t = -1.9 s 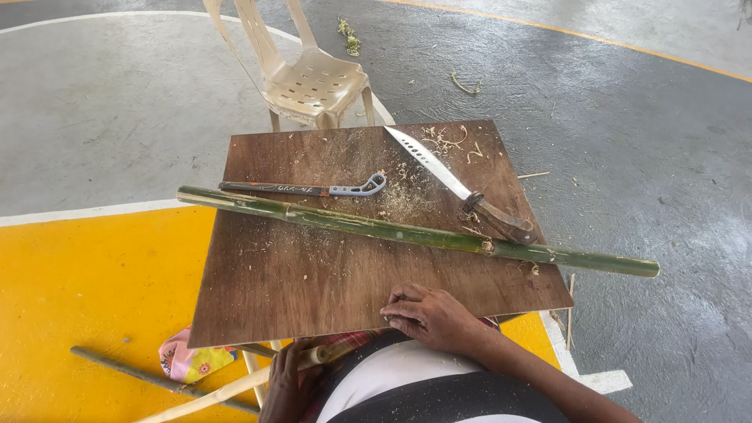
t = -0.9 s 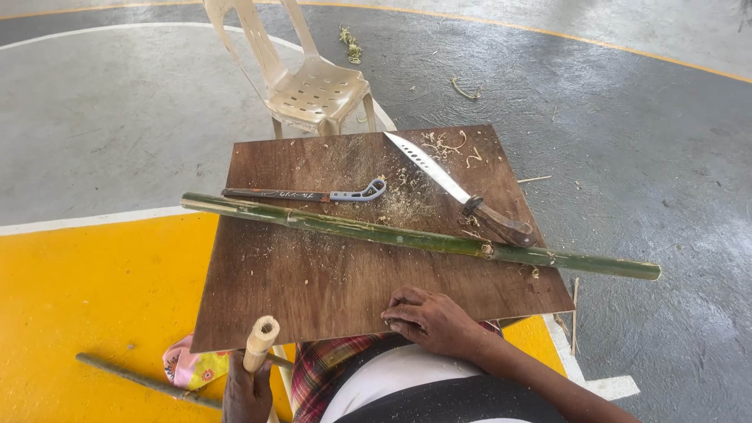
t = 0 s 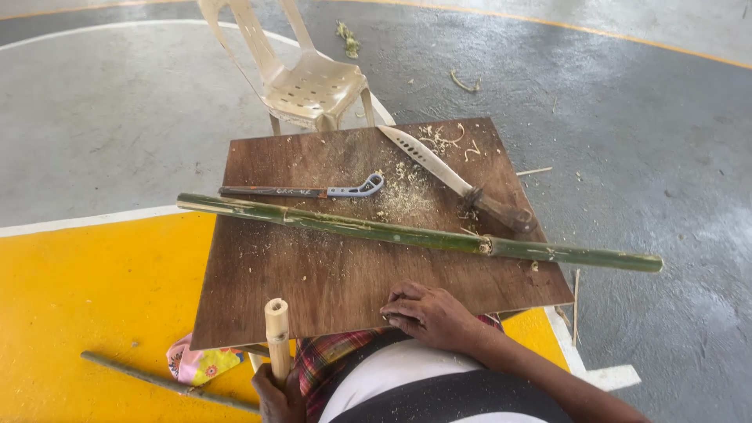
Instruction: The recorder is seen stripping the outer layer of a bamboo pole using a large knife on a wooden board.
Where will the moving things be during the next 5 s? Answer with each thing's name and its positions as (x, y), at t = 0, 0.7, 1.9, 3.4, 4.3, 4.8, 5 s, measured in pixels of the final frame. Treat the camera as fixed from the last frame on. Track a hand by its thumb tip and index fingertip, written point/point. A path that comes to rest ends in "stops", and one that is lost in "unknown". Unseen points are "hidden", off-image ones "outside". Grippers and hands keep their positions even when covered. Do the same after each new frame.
large knife with wooden handle: (457, 184) (457, 184) (457, 184) (457, 184) (481, 177) (522, 212) (521, 222)
long green bamboo pole: (419, 236) (419, 236) (419, 236) (419, 236) (419, 236) (402, 229) (396, 215)
pale stripped bamboo pole: (280, 352) (254, 345) (293, 338) hidden (261, 325) stops
left hand: (295, 370)/(270, 366) (272, 350)/(249, 341) (307, 361)/(275, 350) unknown
right hand: (392, 325)/(385, 313) (392, 322)/(386, 312) (371, 332)/(365, 253) (312, 310)/(311, 227) (483, 200)/(497, 152) (538, 264)/(553, 231) (529, 271)/(543, 243)

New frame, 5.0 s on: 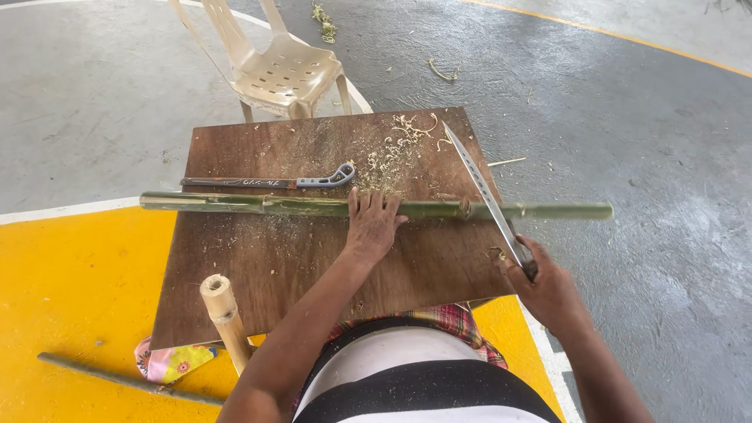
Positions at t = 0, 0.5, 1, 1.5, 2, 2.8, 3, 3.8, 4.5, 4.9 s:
large knife with wooden handle: (498, 217) (496, 245) (514, 230) (527, 206) (514, 207) (548, 205) (512, 204) (537, 199) (498, 206) (490, 206)
long green bamboo pole: (376, 208) (374, 191) (377, 195) (379, 190) (375, 189) (368, 193) (367, 186) (357, 186) stops
left hand: (405, 217)/(397, 198) (401, 196)/(398, 180) (369, 201)/(354, 187) (372, 198)/(358, 183) (377, 200)/(356, 183) (369, 200)/(349, 184) (366, 198)/(347, 180) stops
right hand: (508, 265)/(522, 237) (500, 283)/(507, 240) (516, 246)/(515, 228) (534, 220)/(531, 223) (514, 223)/(511, 230) (527, 209)/(520, 218) (508, 222)/(505, 229) (518, 206)/(512, 214) (505, 213)/(502, 222) (486, 218)/(486, 223)

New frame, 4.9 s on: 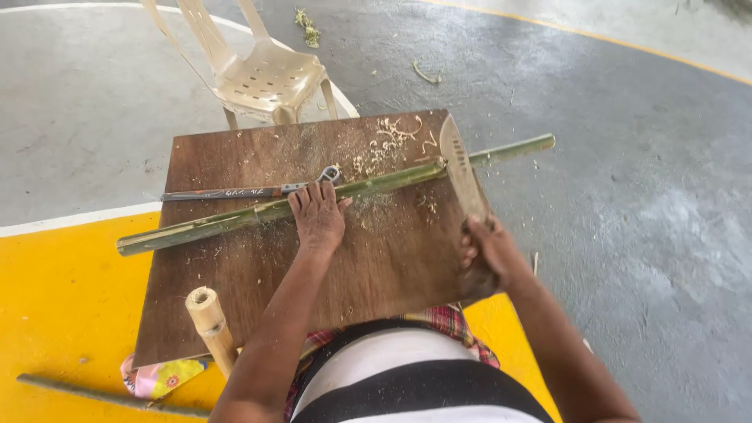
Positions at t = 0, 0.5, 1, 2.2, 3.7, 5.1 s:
large knife with wooden handle: (471, 203) (492, 196) (494, 190) (472, 193) (471, 180) (463, 181)
left hand: (345, 198)/(324, 182) (343, 198)/(324, 183) (342, 199)/(321, 183) (313, 198)/(278, 188) (296, 209)/(277, 201) (295, 211)/(275, 204)
right hand: (469, 215)/(468, 221) (485, 208)/(481, 216) (481, 207)/(476, 213) (472, 206)/(474, 212) (485, 193)/(483, 203) (473, 183)/(468, 193)

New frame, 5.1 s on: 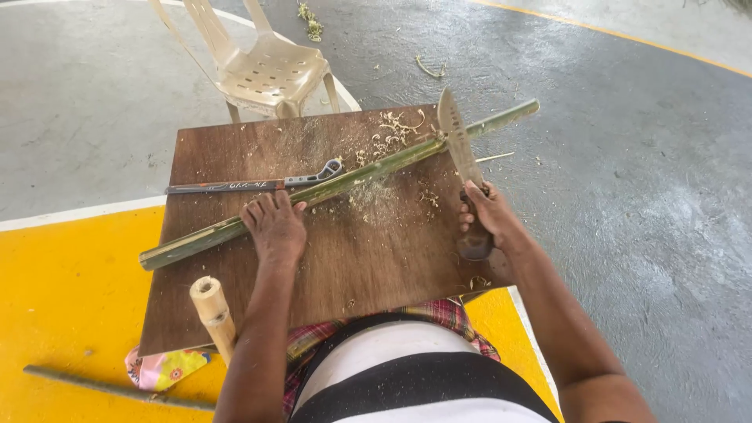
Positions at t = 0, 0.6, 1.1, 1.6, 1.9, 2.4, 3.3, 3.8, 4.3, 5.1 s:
large knife with wooden handle: (469, 174) (482, 162) (487, 157) (497, 159) (502, 163) (475, 164) (473, 158) (469, 181) (466, 180) (485, 168)
long green bamboo pole: (344, 183) (346, 181) (344, 180) (338, 186) (337, 192) (334, 184) (325, 180) (323, 185) stops
left hand: (301, 202)/(282, 195) (302, 205)/(285, 197) (300, 207)/(280, 189) (294, 207)/(279, 191) (295, 206)/(272, 196) (293, 201)/(271, 197) (286, 196)/(263, 191) (283, 198)/(261, 194) (282, 199)/(259, 196) (284, 193)/(262, 193)
right hand: (479, 176)/(474, 185) (484, 173)/(485, 184) (499, 169)/(500, 177) (491, 174)/(492, 183) (490, 175)/(491, 184) (479, 177)/(479, 187) (478, 178)/(477, 188) (472, 186)/(469, 197) (479, 183)/(475, 194) (475, 170)/(474, 182)

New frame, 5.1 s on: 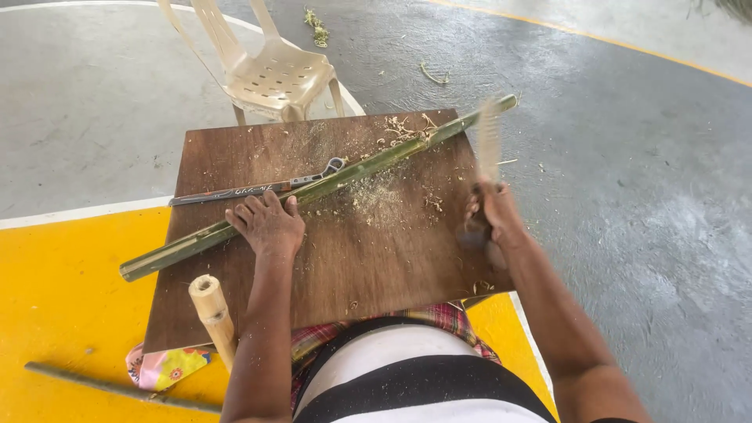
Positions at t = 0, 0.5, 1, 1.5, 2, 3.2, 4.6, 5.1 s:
large knife with wooden handle: (488, 174) (475, 172) (396, 197) (393, 199) (449, 160) (477, 189) (466, 148) (464, 156)
long green bamboo pole: (322, 187) (327, 188) (326, 185) (329, 189) (336, 186) (343, 187) (356, 183) (361, 185)
left hand: (288, 197)/(266, 197) (290, 202)/(269, 202) (290, 199)/(268, 198) (298, 199)/(278, 195) (305, 200)/(285, 192) (302, 191)/(296, 199) (327, 196)/(308, 195) (332, 208)/(310, 190)
right hand: (477, 176)/(476, 187) (472, 187)/(473, 199) (437, 221)/(426, 193) (455, 214)/(450, 201) (467, 188)/(473, 179) (507, 191)/(511, 186) (491, 167)/(496, 165) (491, 171)/(490, 163)

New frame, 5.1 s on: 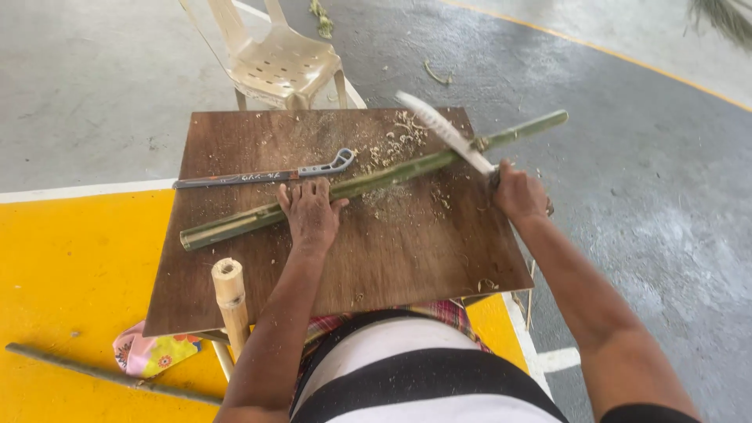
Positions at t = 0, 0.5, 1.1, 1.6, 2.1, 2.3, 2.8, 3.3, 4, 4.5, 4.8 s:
large knife with wooden handle: (476, 159) (436, 186) (459, 174) (479, 157) (467, 155) (458, 174) (524, 139) (516, 147) (513, 136) (487, 144) (485, 140)
long green bamboo pole: (375, 180) (367, 181) (357, 183) (359, 179) (354, 180) (352, 182) (343, 181) (344, 179) (341, 175) (338, 180) (335, 173)
left hand: (344, 200)/(323, 181) (338, 203)/(320, 184) (329, 198)/(313, 189) (330, 198)/(315, 188) (329, 196)/(314, 190) (328, 193)/(311, 189) (323, 196)/(302, 184) (324, 196)/(303, 184) (317, 195)/(294, 179) (313, 194)/(293, 176) (309, 192)/(292, 185)
right hand: (501, 175)/(501, 167) (483, 198)/(485, 193) (491, 187)/(498, 188) (492, 193)/(494, 188) (498, 180)/(499, 172) (486, 195)/(490, 182) (521, 165)/(513, 173) (511, 164)/(514, 172) (501, 159)/(506, 160) (478, 178)/(481, 167) (477, 181)/(478, 175)

